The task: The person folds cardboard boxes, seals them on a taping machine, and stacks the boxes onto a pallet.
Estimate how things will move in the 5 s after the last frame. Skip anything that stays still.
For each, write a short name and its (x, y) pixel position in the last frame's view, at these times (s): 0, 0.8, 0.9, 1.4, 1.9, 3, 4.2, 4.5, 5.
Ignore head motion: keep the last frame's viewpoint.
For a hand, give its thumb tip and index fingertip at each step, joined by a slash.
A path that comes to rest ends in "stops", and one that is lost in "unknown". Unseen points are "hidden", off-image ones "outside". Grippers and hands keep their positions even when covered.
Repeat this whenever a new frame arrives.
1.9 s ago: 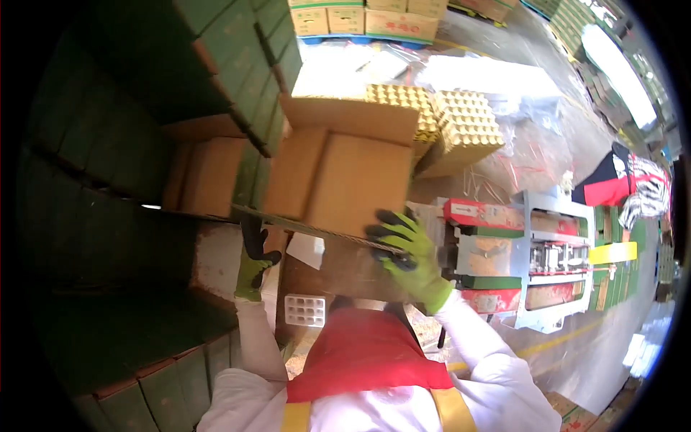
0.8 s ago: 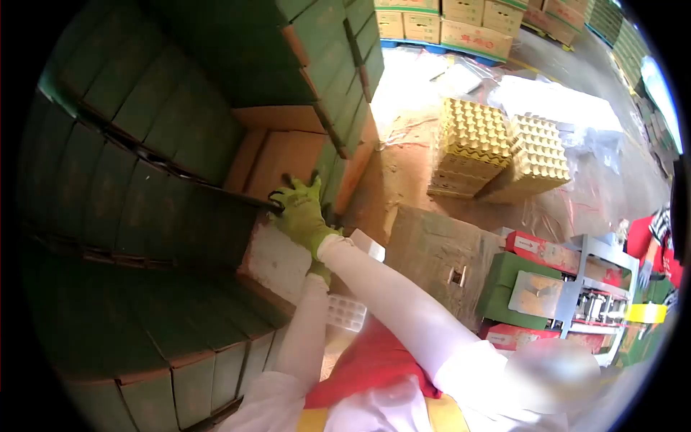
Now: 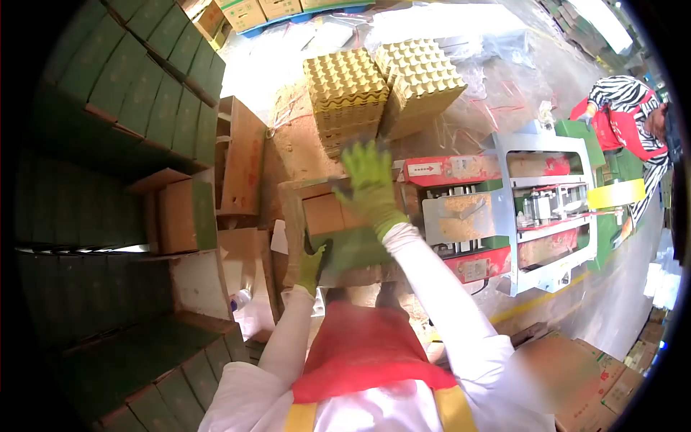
green cardboard box: (348, 221) (320, 245) (320, 245) hidden hidden hidden hidden hidden hidden
green cardboard box: (181, 214) (210, 208) (262, 213) (351, 223) (435, 214) hidden hidden hidden hidden
tall stack of green cardboard boxes: (157, 378) (157, 378) (157, 378) (157, 378) (157, 378) (157, 378) (133, 393) (111, 325) (52, 168)
left hand: (329, 247)/(314, 228) (198, 283)/(174, 287) (213, 277)/(191, 269) (327, 239)/(311, 222) (360, 259)/(355, 247) (290, 380)/(293, 377) outside/(247, 431) (226, 403)/(226, 396) (180, 325)/(181, 317)
right hand: (355, 221)/(362, 189) (223, 252)/(218, 244) (285, 264)/(274, 255) (350, 200)/(362, 171) (338, 248)/(341, 232) (234, 320)/(214, 304) (165, 303)/(168, 302) (148, 240)/(151, 239) (153, 136)/(167, 107)

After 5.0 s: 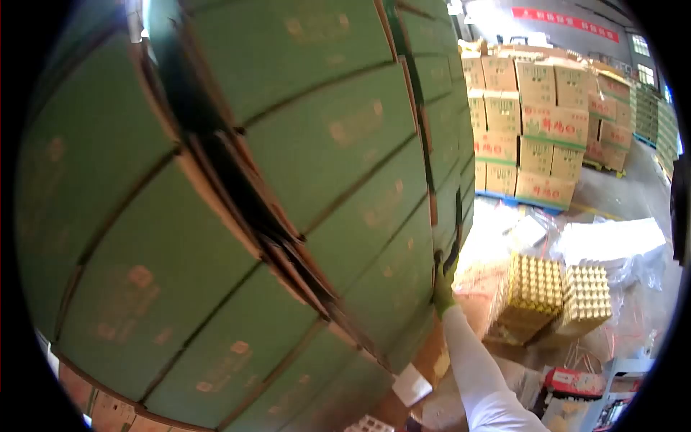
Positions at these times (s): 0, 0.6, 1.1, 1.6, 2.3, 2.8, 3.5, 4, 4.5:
tall stack of green cardboard boxes: (335, 184) (252, 219) (282, 330) stops
green cardboard box: hidden hidden hidden (399, 420) (513, 401) (520, 405) hidden hidden hidden
green cardboard box: hidden (125, 157) (125, 157) hidden hidden hidden (105, 144) (545, 384) (511, 396)
left hand: (322, 382)/(322, 376) (332, 371)/(332, 365) (134, 431)/(126, 401) (71, 274)/(73, 189) (468, 418)/(480, 406) (489, 417)/(482, 395) (190, 424)/(173, 313) (475, 407)/(486, 351) (485, 410)/(477, 385)
right hand: (438, 256)/(456, 244) (451, 251)/(452, 241) unknown

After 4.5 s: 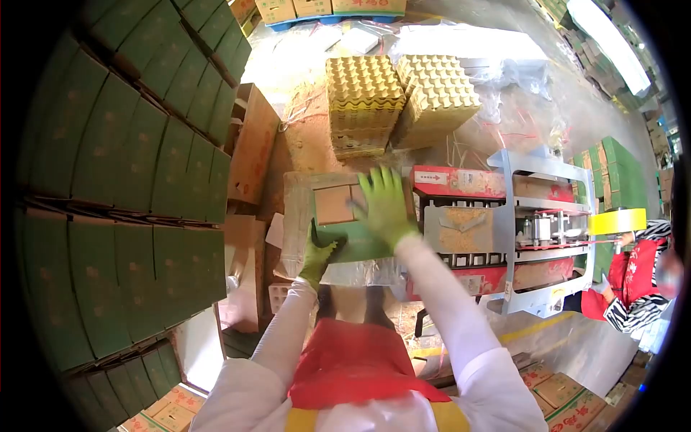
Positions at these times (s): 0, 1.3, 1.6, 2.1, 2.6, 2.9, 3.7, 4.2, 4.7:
green cardboard box: (45, 286) (253, 208) (358, 231) (416, 235) hidden hidden hidden hidden hidden
green cardboard box: (97, 286) (97, 286) (97, 286) (97, 286) hidden (99, 234) (422, 238) hidden hidden
green cardboard box: (135, 281) (135, 281) (135, 281) (135, 281) (135, 281) (135, 281) (135, 281) (32, 258) (337, 222)
left hand: (340, 243)/(317, 216) (123, 311)/(118, 243) (318, 249)/(297, 228) (358, 250)/(352, 231) (105, 326)/(91, 289) (92, 335)/(82, 269) (363, 247)/(354, 224) (160, 318)/(142, 297) (303, 261)/(290, 232)
right hand: (360, 208)/(374, 179) (286, 425)/(274, 407) (396, 238)/(411, 196) (348, 232)/(363, 198) unknown

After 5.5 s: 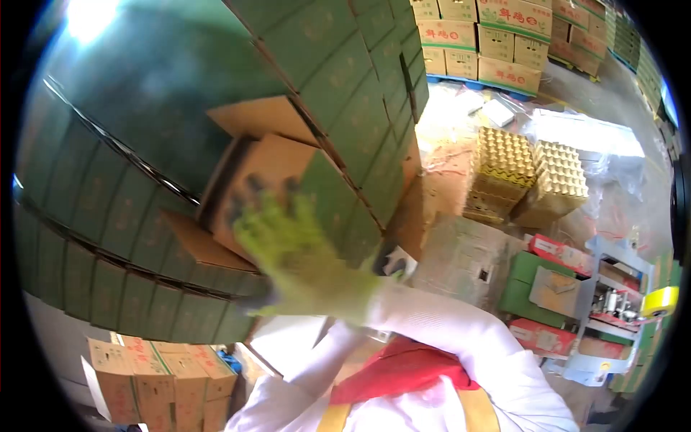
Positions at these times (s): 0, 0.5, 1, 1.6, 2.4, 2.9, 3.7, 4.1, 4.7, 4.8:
green cardboard box: (265, 184) (481, 243) (510, 259) (542, 292) hidden hidden hidden hidden hidden hidden
green cardboard box: (288, 218) (288, 218) (288, 218) (286, 205) (501, 265) (533, 271) hidden hidden hidden hidden
green cardboard box: hidden hidden (358, 235) (358, 235) (358, 235) (358, 235) (492, 257) (521, 272) (540, 281) (540, 281)
left hand: (393, 283)/(389, 266) (345, 293)/(359, 244) (461, 276)/(447, 254) (368, 300)/(351, 280) (457, 282)/(442, 259) (462, 283)/(460, 270) (425, 287)/(420, 255) (460, 280)/(450, 265) (452, 294)/(450, 277) (392, 297)/(387, 282)
right hand: (264, 272)/(260, 224) (481, 333)/(480, 309) (493, 257)/(509, 240) (265, 282)/(266, 253) (516, 282)/(526, 259) (464, 268)/(481, 244) (493, 312)/(492, 296) (523, 244)/(539, 228) (423, 277)/(437, 246) (328, 289)/(329, 255)

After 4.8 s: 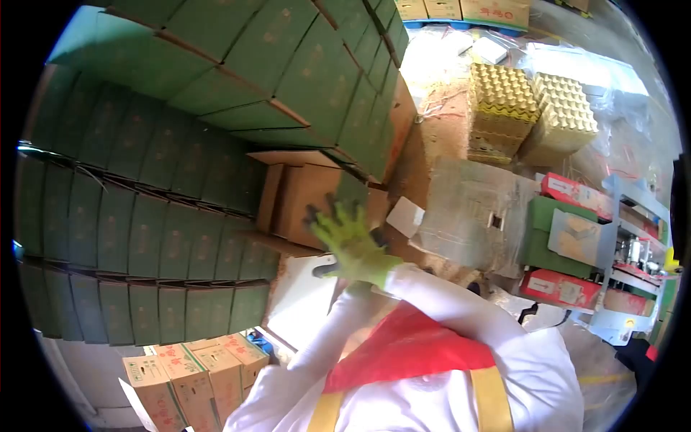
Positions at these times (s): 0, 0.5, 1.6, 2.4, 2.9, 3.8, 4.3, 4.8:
green cardboard box: (302, 200) (416, 205) (541, 199) (541, 199) (541, 199) (541, 199) (541, 199) hidden
green cardboard box: hidden (321, 207) (321, 207) (321, 207) (349, 225) (512, 223) (554, 228) hidden
left hand: (396, 258)/(390, 242) (362, 262)/(362, 247) (428, 239)/(434, 230) (384, 288)/(387, 279) (319, 269)/(300, 244) (474, 227)/(469, 208) (518, 231)/(520, 219) (522, 238)/(518, 225)
right hand: (321, 260)/(315, 224) (456, 278)/(444, 263) (437, 231)/(439, 206) (410, 271)/(422, 241) (388, 263)/(384, 248) (507, 233)/(520, 216) (612, 332)/(627, 329) unknown

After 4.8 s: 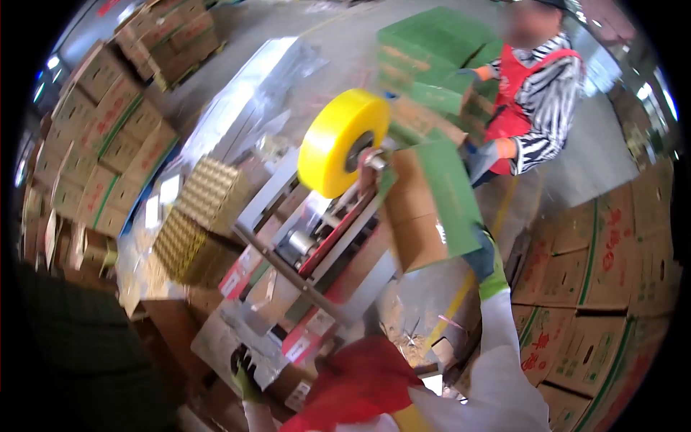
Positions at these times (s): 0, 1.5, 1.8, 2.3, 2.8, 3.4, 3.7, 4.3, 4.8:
green cardboard box: (430, 205) outside (150, 407) (189, 367) outside outside outside outside hidden
left hand: (238, 361)/(235, 352) (228, 378)/(222, 368) (232, 363)/(224, 360) (248, 344)/(245, 341) (242, 412)/(247, 409) (277, 400)/(279, 395) (282, 408)/(281, 403) (272, 405)/(274, 401) (225, 415)/(219, 405)
right hand: (483, 229)/(469, 221) (217, 347)/(209, 326) (234, 358)/(219, 344) (241, 398)/(226, 388) (249, 428)/(236, 420) (271, 419)/(265, 410) (272, 422)/(266, 411) (268, 424)/(263, 411) (214, 420)/(206, 414)

